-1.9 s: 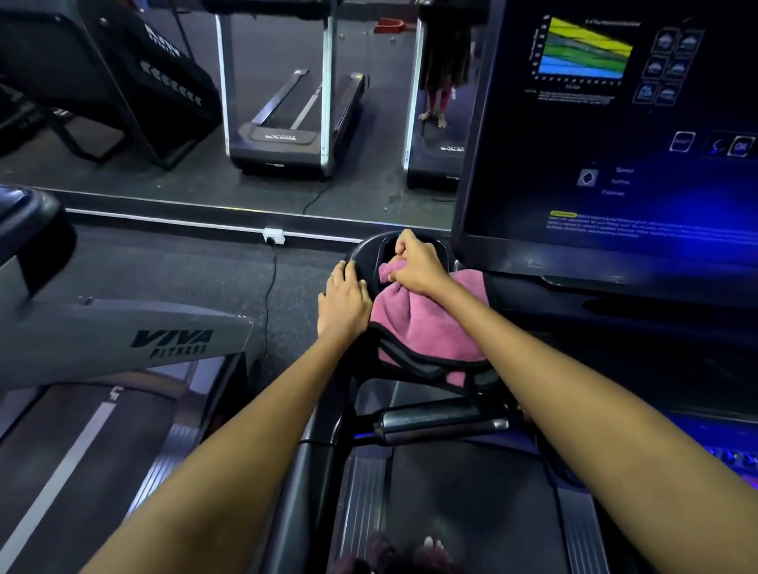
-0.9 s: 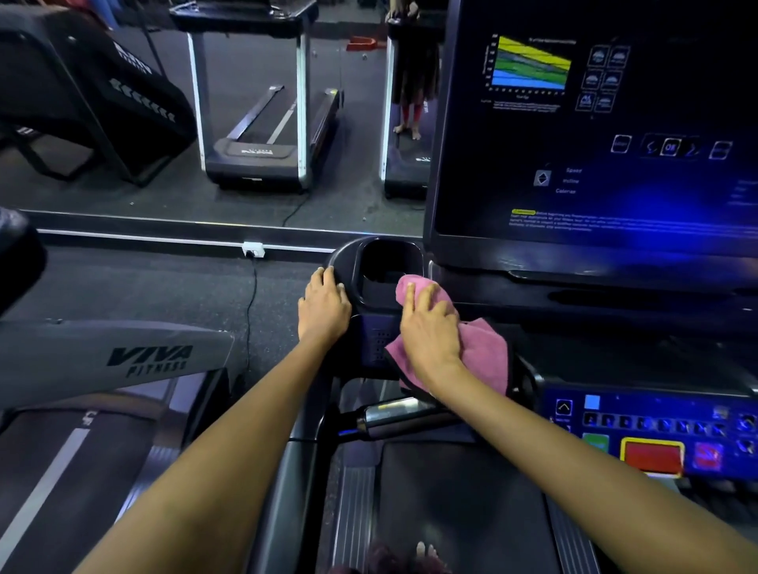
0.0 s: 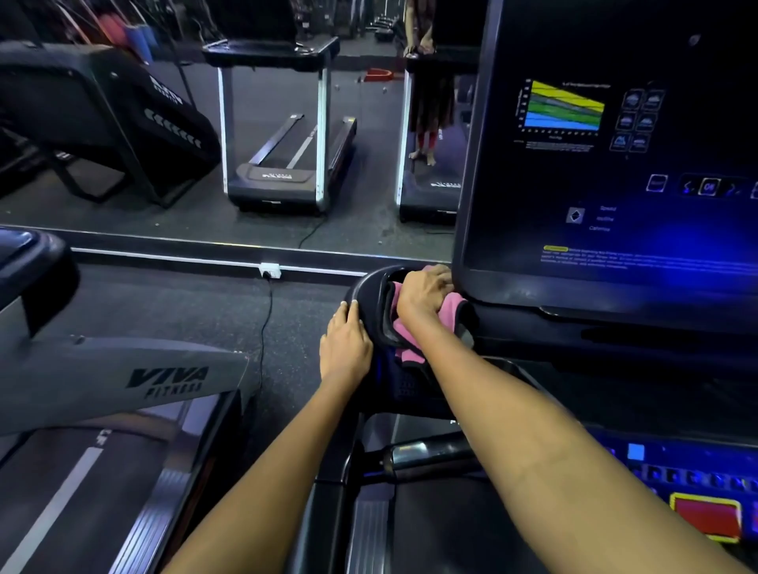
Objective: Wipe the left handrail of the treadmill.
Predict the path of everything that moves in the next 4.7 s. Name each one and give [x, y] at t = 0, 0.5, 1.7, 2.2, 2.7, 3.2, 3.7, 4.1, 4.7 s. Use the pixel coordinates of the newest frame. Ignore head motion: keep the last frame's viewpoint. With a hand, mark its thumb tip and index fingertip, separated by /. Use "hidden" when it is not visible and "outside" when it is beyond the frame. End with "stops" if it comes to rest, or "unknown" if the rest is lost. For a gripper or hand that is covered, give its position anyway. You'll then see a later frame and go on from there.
pink cleaning cloth with black trim: [429, 322] [405, 307] [413, 315] [421, 319] [419, 318] [425, 314] [453, 349] [444, 349] [502, 403]
left hand: [357, 322]/[351, 300] [359, 323]/[354, 302] [368, 316]/[346, 297] [364, 317]/[337, 306] [364, 315]/[339, 309] stops
right hand: [432, 283]/[440, 278] [396, 269]/[403, 270] [389, 299]/[385, 289] [405, 289]/[404, 282] [398, 309]/[413, 314] [394, 319]/[407, 314] [397, 336]/[395, 329] [391, 320]/[393, 319] [457, 378]/[456, 352]

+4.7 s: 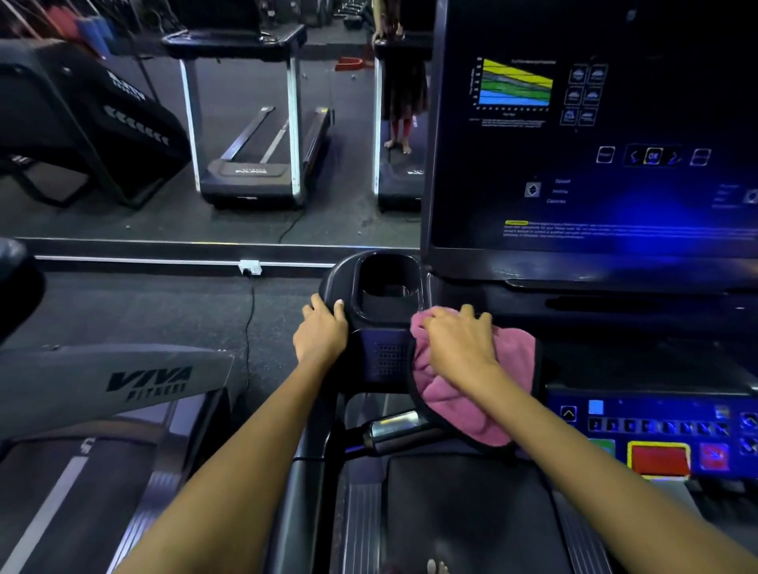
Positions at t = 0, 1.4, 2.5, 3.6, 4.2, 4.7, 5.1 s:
pink cleaning cloth with black trim: [474, 373] [422, 334] [499, 377] [471, 365] [477, 381] [411, 377] [475, 390]
left hand: [337, 300]/[316, 300] [337, 302]/[317, 300] [337, 302]/[317, 301] [350, 309]/[340, 309] [347, 315]/[337, 297] [335, 320]/[338, 299] [334, 321]/[336, 299]
right hand: [430, 352]/[429, 329] [381, 301]/[384, 296] [466, 335]/[464, 321] [440, 325]/[437, 293] [453, 335]/[448, 327] [376, 342]/[365, 324] [457, 334]/[451, 325]

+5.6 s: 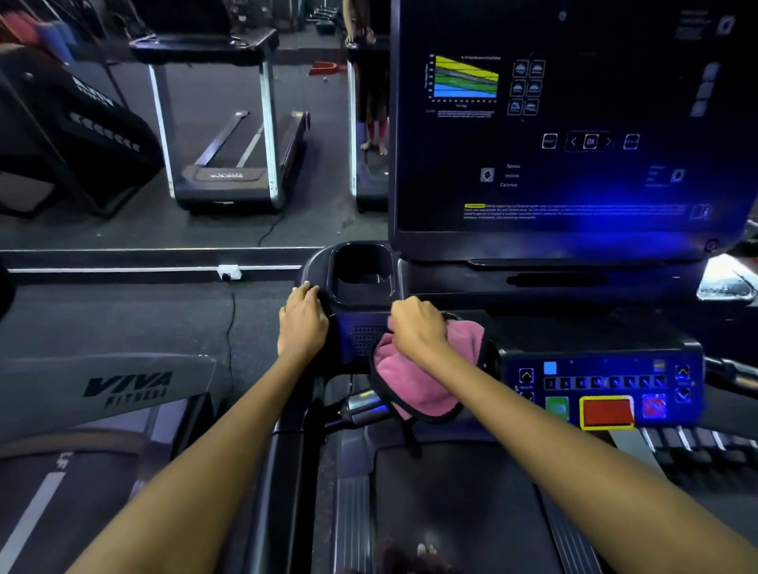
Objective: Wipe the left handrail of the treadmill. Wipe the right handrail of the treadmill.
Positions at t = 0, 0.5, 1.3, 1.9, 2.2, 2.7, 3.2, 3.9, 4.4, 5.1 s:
pink cleaning cloth with black trim: [426, 368] [421, 377] [415, 394] [385, 426] [433, 411] [399, 463] outside outside outside outside
left hand: [313, 302]/[313, 286] [316, 312]/[314, 292] [319, 317]/[314, 295] [315, 339]/[308, 316] [312, 343]/[307, 320] [317, 372]/[312, 344] [568, 533]/[551, 530] outside outside outside
right hand: [408, 318]/[402, 315] [391, 335]/[406, 321] [385, 390]/[390, 378] [343, 416]/[351, 404] [426, 409]/[422, 380] [406, 444]/[392, 410] [554, 567]/[597, 522] outside outside outside

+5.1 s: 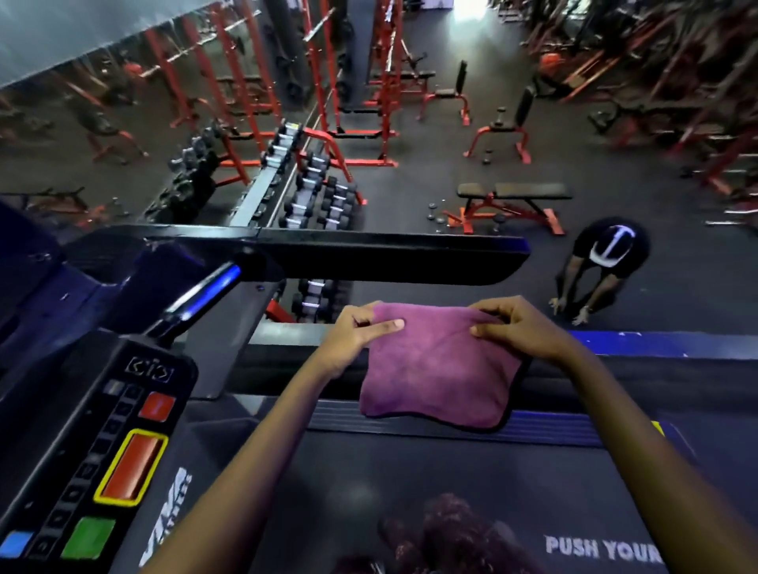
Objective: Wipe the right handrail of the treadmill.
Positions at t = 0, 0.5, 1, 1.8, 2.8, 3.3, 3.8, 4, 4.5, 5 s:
pink cleaning cloth with black trim: [441, 363] [494, 317] [535, 252] [522, 240] [515, 238] [521, 247] [503, 242] [459, 248] [428, 247] [418, 244]
left hand: [398, 328]/[404, 331] [468, 290]/[471, 274] [500, 249]/[485, 244] [433, 253]/[427, 246] [438, 240]/[398, 248] [439, 241]/[397, 252] [457, 258]/[443, 257] [468, 252]/[462, 240] [474, 233]/[437, 249] [453, 231]/[427, 248]
right hand: [472, 333]/[460, 320] [532, 287]/[532, 273] [538, 212]/[532, 205] [491, 251]/[468, 240] [489, 260]/[461, 236] [497, 246]/[473, 248] [482, 247]/[456, 250] [434, 253]/[415, 248] [409, 252]/[389, 246] [401, 250]/[380, 245]

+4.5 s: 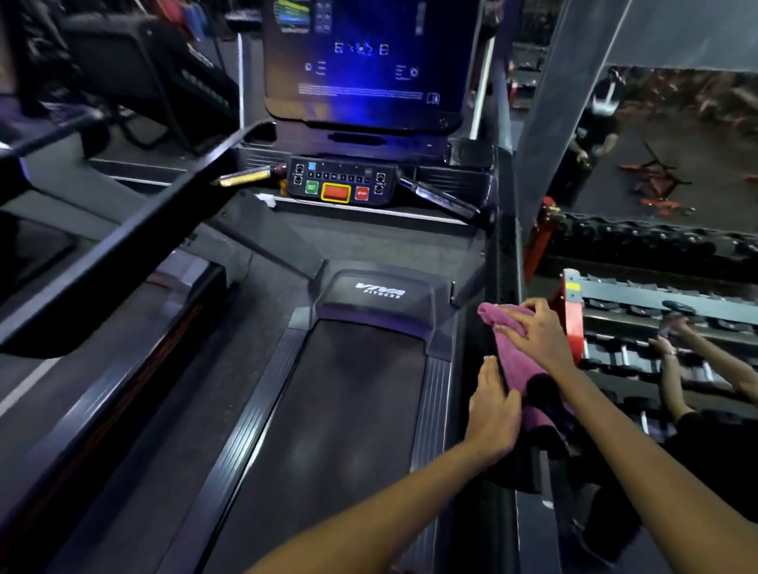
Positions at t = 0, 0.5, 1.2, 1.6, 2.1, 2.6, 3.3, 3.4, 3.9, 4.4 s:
pink cleaning cloth with black trim: [525, 367] [527, 356] [526, 328] [529, 307] [492, 203] [459, 154] [470, 162] [468, 162] [486, 167] [487, 169]
left hand: [519, 391]/[500, 355] [523, 368]/[496, 339] [514, 335]/[499, 314] [476, 272]/[474, 268] [431, 175]/[421, 156] [414, 161]/[401, 139] [410, 168]/[403, 144] [413, 167]/[404, 144] [423, 166]/[410, 143] [451, 179]/[444, 146]
right hand: [499, 331]/[505, 312] [499, 322]/[507, 304] [498, 293]/[503, 276] [504, 273]/[512, 260] [466, 169]/[468, 158] [429, 146]/[419, 141] [448, 166]/[435, 148] [442, 165]/[432, 149] [461, 161]/[458, 154] [457, 151]/[459, 147]

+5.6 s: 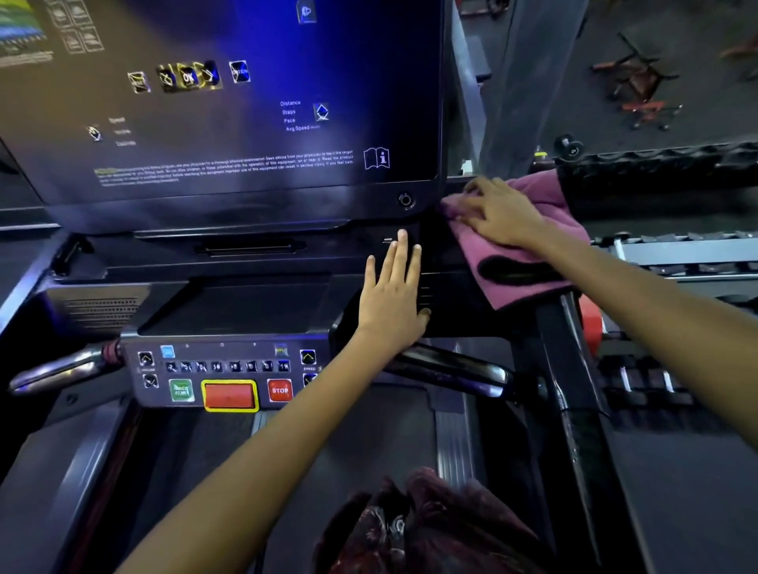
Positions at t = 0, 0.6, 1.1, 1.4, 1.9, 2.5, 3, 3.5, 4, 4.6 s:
left hand: [429, 304]/[414, 239] [431, 305]/[414, 240] [429, 304]/[413, 240] [432, 302]/[412, 237] [435, 279]/[429, 240] [456, 279]/[436, 229] [454, 282]/[434, 231] [453, 282]/[434, 233] [451, 283]/[431, 234] [446, 281]/[432, 235]
right hand: [460, 215]/[456, 196] [447, 205]/[444, 192] [452, 220]/[443, 201] [452, 207]/[444, 189] [468, 213]/[459, 197] [480, 198]/[473, 182] [461, 206]/[459, 189] [454, 227]/[445, 209] [463, 217]/[456, 203] [448, 226]/[438, 208]

